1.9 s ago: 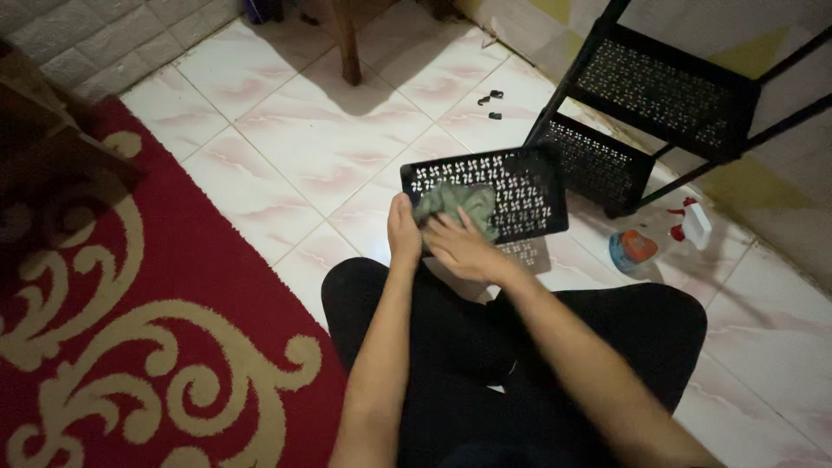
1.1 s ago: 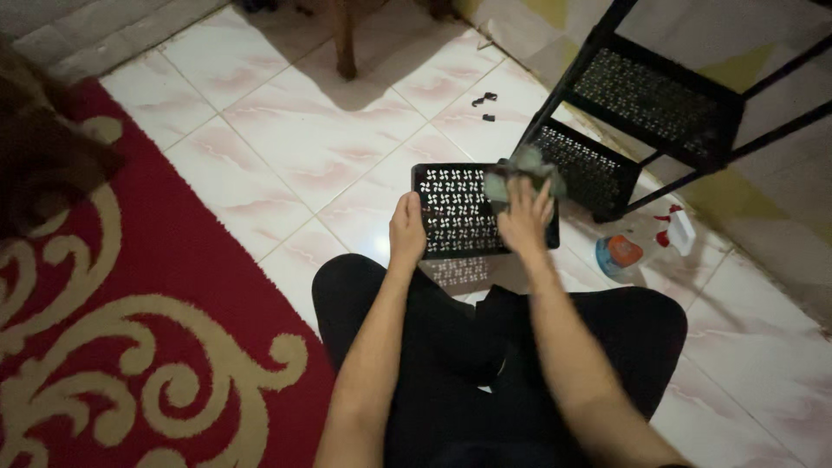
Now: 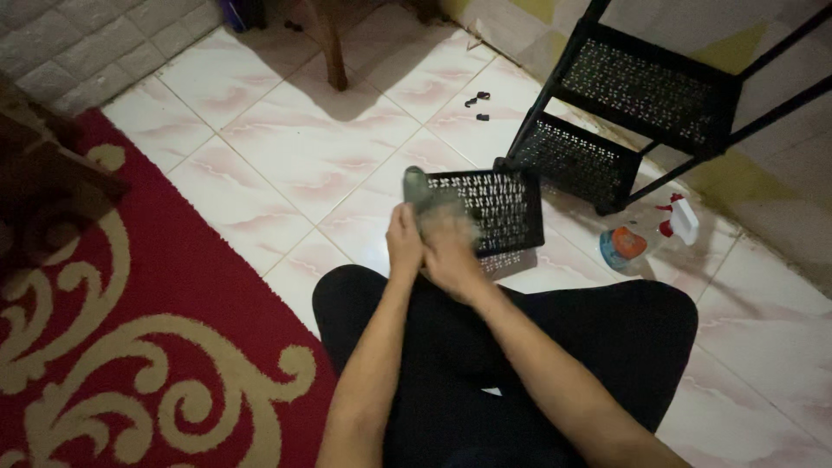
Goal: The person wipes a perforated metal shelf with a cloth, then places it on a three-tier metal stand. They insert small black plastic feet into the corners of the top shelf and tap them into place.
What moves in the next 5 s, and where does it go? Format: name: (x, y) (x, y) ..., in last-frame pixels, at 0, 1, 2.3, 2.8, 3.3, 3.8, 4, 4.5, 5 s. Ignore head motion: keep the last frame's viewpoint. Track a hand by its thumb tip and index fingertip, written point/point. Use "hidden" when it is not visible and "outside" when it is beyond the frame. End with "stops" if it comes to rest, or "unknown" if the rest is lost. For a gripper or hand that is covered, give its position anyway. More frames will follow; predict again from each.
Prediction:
black perforated shelf tray: (477, 213) (482, 211) (456, 182) (433, 157) (444, 172) (443, 170) (445, 164) (433, 150) (439, 156)
green cloth: (435, 208) (475, 203) (485, 180) (410, 235) (499, 174) (417, 242) (455, 273) (426, 251) (465, 226)
left hand: (407, 206)/(410, 202) (424, 233)/(433, 217) (389, 205)/(391, 197) (365, 211)/(367, 201) (383, 209)/(379, 201) (379, 213)/(374, 204) (380, 212)/(375, 200) (375, 216)/(373, 207) (379, 214)/(372, 208)
right hand: (436, 238)/(445, 209) (490, 211)/(483, 215) (489, 207)/(492, 192) (416, 276)/(416, 259) (492, 198)/(484, 185) (428, 246)/(417, 247) (472, 242)/(460, 241) (446, 230)/(434, 217) (476, 221)/(460, 219)

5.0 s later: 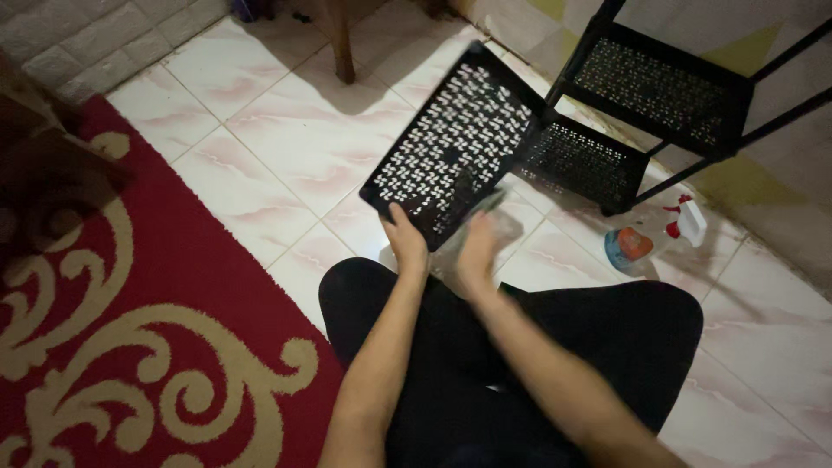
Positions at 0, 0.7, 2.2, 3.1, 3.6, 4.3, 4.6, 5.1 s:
black perforated shelf tray: (454, 146) (486, 200) (478, 209) (449, 182) (470, 210) (487, 212) (473, 195) (479, 212)
green cloth: (478, 218) (451, 205) (498, 123) (479, 235) (468, 153) (484, 126) (485, 218) (484, 141)
left hand: (392, 204)/(385, 198) (406, 195)/(420, 198) (444, 201)/(447, 196) (420, 191)/(428, 189) (438, 199)/(442, 193) (458, 206)/(465, 202) (440, 196)/(446, 191) (451, 205)/(452, 196)
right hand: (490, 213)/(474, 211) (429, 252)/(421, 232) (470, 160)/(472, 139) (446, 249)/(448, 209) (451, 153)/(459, 117) (471, 115)/(483, 82) (454, 254)/(455, 219) (464, 160)/(464, 122)

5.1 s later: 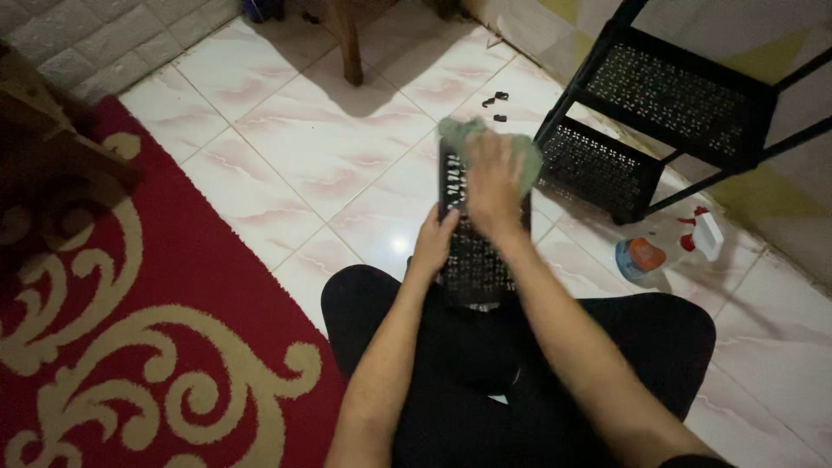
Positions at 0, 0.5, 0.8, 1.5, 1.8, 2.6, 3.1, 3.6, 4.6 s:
black perforated shelf tray: (484, 218) (466, 189) (491, 215) (427, 176) (417, 168) (485, 171) (491, 190) (477, 184) (450, 157)
green cloth: (491, 148) (523, 155) (524, 130) (486, 143) (511, 197) (528, 229) (484, 264) (533, 167) (475, 273)
left hand: (456, 211)/(456, 202) (435, 196)/(442, 187) (471, 214)/(468, 198) (399, 196)/(403, 189) (389, 206)/(385, 206) (422, 212)/(430, 206) (415, 229)/(431, 217) (414, 216)/(422, 206) (396, 210)/(406, 198)
right hand: (470, 167)/(472, 129) (513, 190)/(529, 155) (465, 150)/(456, 125) (485, 178)/(491, 181) (492, 209)/(491, 205) (529, 212)/(507, 200) (493, 246)/(491, 245) (501, 232)/(526, 177) (510, 283)/(497, 268)

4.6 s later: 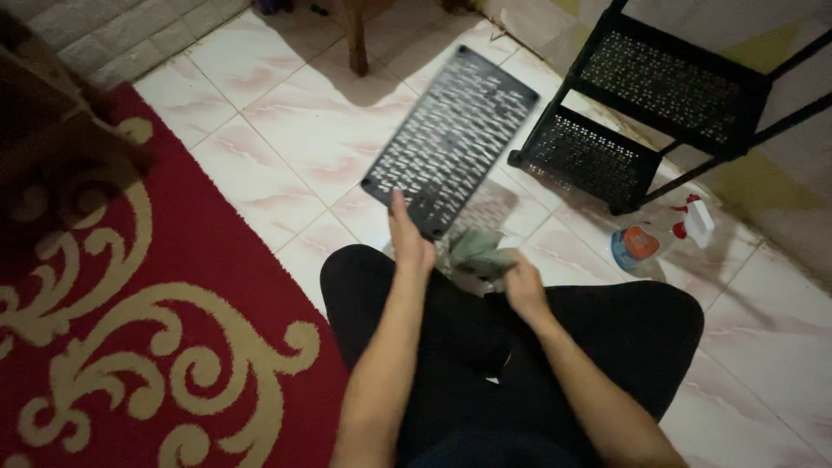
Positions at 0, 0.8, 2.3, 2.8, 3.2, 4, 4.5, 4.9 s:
black perforated shelf tray: (450, 142) (471, 152) (496, 187) (477, 204) (483, 159) (470, 170) (485, 145) (438, 150)
green cloth: (474, 257) (446, 191) (468, 182) (542, 163) (456, 221) (504, 192) (534, 185) (484, 211)
left hand: (396, 193)/(406, 182) (411, 185)/(421, 177) (450, 218)/(442, 205) (438, 234)/(430, 222) (424, 202)/(426, 197) (430, 234)/(433, 219) (430, 227)/(427, 212) (469, 167)/(427, 151)
right hand: (508, 268)/(496, 253) (447, 249)/(441, 215) (454, 231)/(450, 207) (552, 159)/(547, 151) (466, 241)/(470, 209) (514, 195)/(513, 186) (529, 199)/(508, 210) (488, 229)/(488, 211)

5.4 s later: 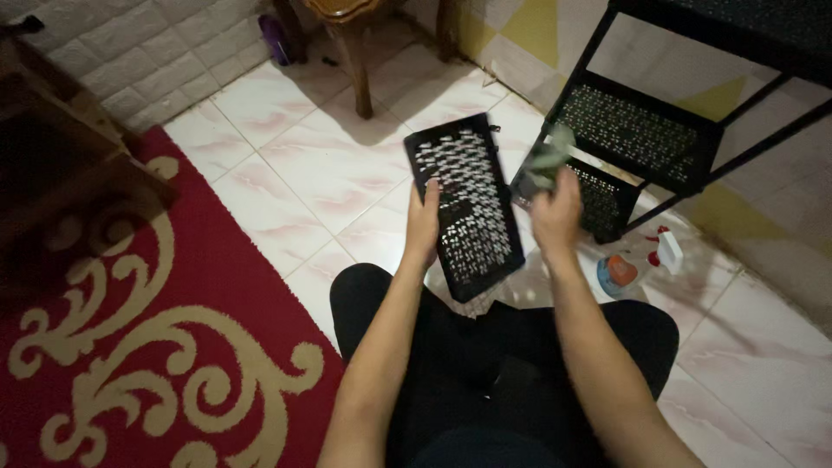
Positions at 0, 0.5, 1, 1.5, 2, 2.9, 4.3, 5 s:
black perforated shelf tray: (464, 207) (457, 185) (485, 208) (465, 190) (458, 204) (460, 132) (498, 92) (501, 195)
green cloth: (547, 161) (477, 249) (495, 159) (487, 271) (520, 202) (458, 111) outside (474, 89)
left hand: (432, 182)/(440, 176) (412, 148)/(432, 149) (440, 161)/(460, 166) (410, 175)/(425, 168) (405, 194)/(423, 185) (402, 83)/(427, 96) (446, 31)/(468, 50) (452, 122)/(469, 136)
right hand: (545, 189)/(546, 164) (496, 263)/(475, 257) (510, 182)/(488, 166) (501, 271)/(493, 265) (518, 227)/(516, 205) (464, 144)/(450, 116) (493, 36)/outside (471, 148)/(461, 122)

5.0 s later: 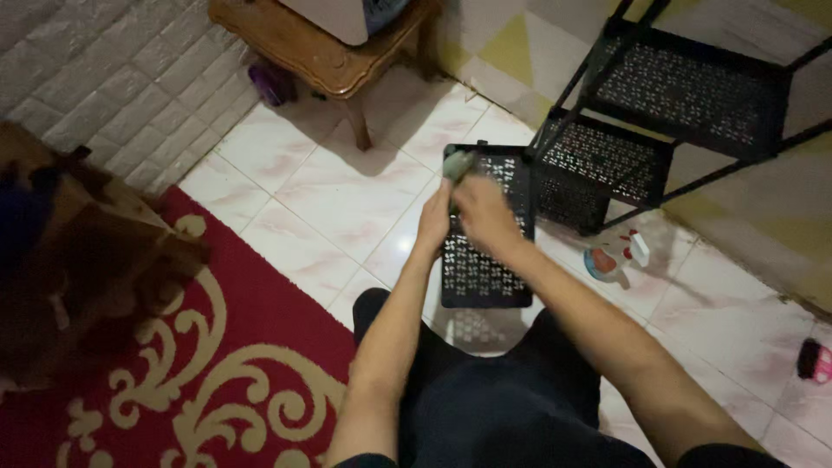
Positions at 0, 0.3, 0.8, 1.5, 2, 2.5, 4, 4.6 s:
black perforated shelf tray: (487, 229) (464, 209) (484, 204) (478, 240) (487, 240) (438, 221) (471, 203) (487, 194)
green cloth: (459, 169) (484, 278) (502, 225) (497, 175) (487, 165) (517, 202) (548, 205) (497, 254)
left hand: (443, 182)/(456, 183) (408, 184)/(435, 185) (446, 157)/(456, 157) (437, 210)/(448, 206) (452, 202)/(456, 205) (437, 209)/(436, 191) (408, 215)/(409, 218) (425, 224)/(421, 220)
right hand: (463, 210)/(454, 195) (508, 308)/(501, 292) (517, 255)/(512, 245) (486, 213)/(487, 192) (471, 222)/(472, 193) (537, 209)/(530, 196) (553, 210)/(531, 197) (522, 225)/(508, 217)

